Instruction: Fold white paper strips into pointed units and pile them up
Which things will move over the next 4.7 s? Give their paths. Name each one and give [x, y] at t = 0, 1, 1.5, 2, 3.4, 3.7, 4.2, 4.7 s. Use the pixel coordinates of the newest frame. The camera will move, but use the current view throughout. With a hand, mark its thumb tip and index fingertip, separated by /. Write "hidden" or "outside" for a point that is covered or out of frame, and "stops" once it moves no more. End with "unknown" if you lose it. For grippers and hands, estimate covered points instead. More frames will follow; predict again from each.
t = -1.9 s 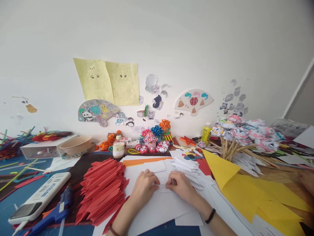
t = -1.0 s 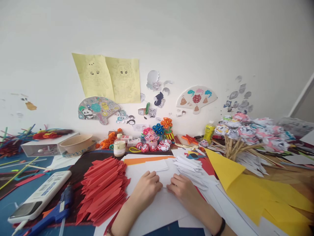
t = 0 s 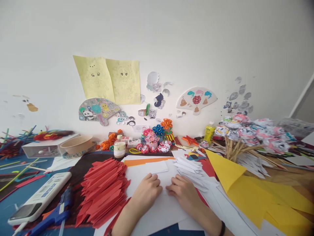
white paper strip folded into a pointed unit: [164, 191] [164, 191] [165, 191] [166, 188] [166, 189] [167, 188] [166, 183] [167, 177]
left hand: [162, 192]/[158, 193] [157, 188]/[159, 189] [161, 190]/[160, 188] [158, 188]/[160, 191] [158, 188]/[157, 192] [156, 181]/[156, 187] [158, 178]/[159, 185] [158, 171]/[157, 173]
right hand: [170, 191]/[168, 192] [172, 188]/[170, 192] [172, 189]/[169, 190] [175, 188]/[172, 191] [176, 188]/[173, 190] [178, 188]/[176, 192] [175, 184]/[174, 188] [180, 180]/[177, 179]

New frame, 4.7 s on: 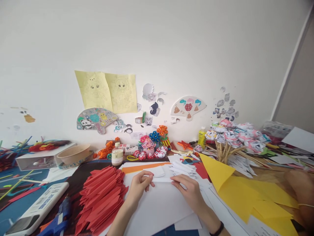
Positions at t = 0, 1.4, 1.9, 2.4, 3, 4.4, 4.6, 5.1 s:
right hand: [174, 182]/[171, 182] [165, 174]/[162, 174] [155, 177]/[154, 176] [159, 172]/[157, 175] [158, 170]/[159, 175] [156, 170]/[155, 181] [157, 170]/[156, 181] [155, 172]/[157, 176]

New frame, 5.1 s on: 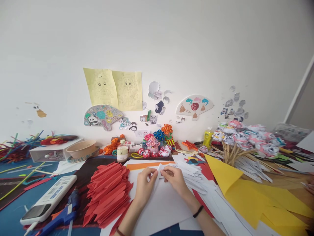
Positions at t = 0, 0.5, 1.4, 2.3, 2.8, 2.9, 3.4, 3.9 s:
white paper strip: [159, 174] [158, 177] [155, 191] [158, 186] [161, 182] [163, 178] [166, 173] [164, 173]
left hand: [157, 171]/[158, 175] [157, 172]/[158, 175] [156, 170]/[156, 176] [158, 172]/[158, 179] [160, 173]/[159, 181] [161, 174]/[159, 182] [162, 175]/[160, 184] [161, 174]/[162, 183]
right hand: [161, 170]/[162, 174] [161, 171]/[162, 176] [158, 180]/[160, 185] [161, 174]/[164, 180] [166, 169]/[167, 175] [167, 168]/[168, 174] [171, 164]/[171, 169] [165, 169]/[161, 171]

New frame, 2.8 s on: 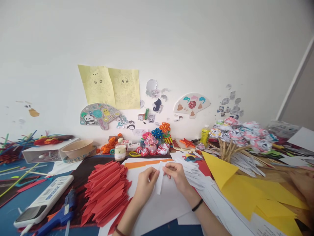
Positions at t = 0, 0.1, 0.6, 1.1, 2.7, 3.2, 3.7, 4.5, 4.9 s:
white paper strip: [160, 179] [162, 176] [165, 170] [162, 171] [160, 180] [160, 182] [161, 183] stops
left hand: [159, 171]/[157, 179] [159, 172]/[158, 180] [161, 173]/[158, 182] [160, 172]/[160, 180] [153, 167]/[153, 170] [155, 170]/[154, 171] stops
right hand: [165, 167]/[166, 172] [166, 166]/[166, 171] [169, 162]/[170, 166] [164, 166]/[159, 168] [157, 174]/[161, 178] [157, 174]/[168, 177] [158, 173]/[169, 176] stops

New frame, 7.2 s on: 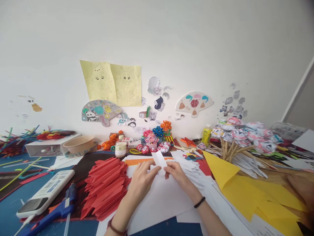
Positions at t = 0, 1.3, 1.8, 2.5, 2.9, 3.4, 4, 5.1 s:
left hand: [153, 171]/[161, 169] [155, 166]/[155, 170] [155, 166]/[154, 173] [158, 169]/[157, 174] [158, 169]/[157, 174] [157, 167]/[156, 173] [156, 166]/[157, 173] [156, 166]/[154, 173]
right hand: [163, 167]/[164, 173] [158, 169]/[156, 169] [157, 170]/[155, 172] [161, 166]/[161, 171] [159, 168]/[160, 171] [158, 169]/[158, 170] [159, 168]/[157, 169] [159, 168]/[157, 173]

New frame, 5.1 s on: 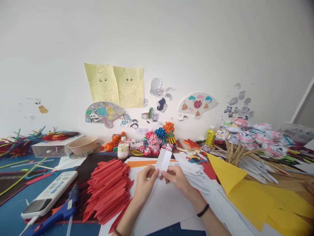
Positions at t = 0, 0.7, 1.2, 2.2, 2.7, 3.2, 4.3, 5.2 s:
white paper strip: [163, 163] [163, 162] [164, 162] [166, 162] [167, 166] [161, 185] [164, 184] [165, 181]
left hand: [159, 169]/[157, 176] [158, 168]/[156, 177] [158, 169]/[158, 175] [163, 172]/[162, 180] [162, 171]/[161, 179] [156, 169]/[156, 173] [157, 175]/[160, 173] [159, 170]/[157, 173]
right hand: [162, 172]/[159, 176] [160, 170]/[159, 176] [161, 171]/[160, 176] [163, 169]/[164, 174] [165, 166]/[165, 171] [159, 177]/[170, 183] [159, 173]/[172, 177] [161, 174]/[173, 177]

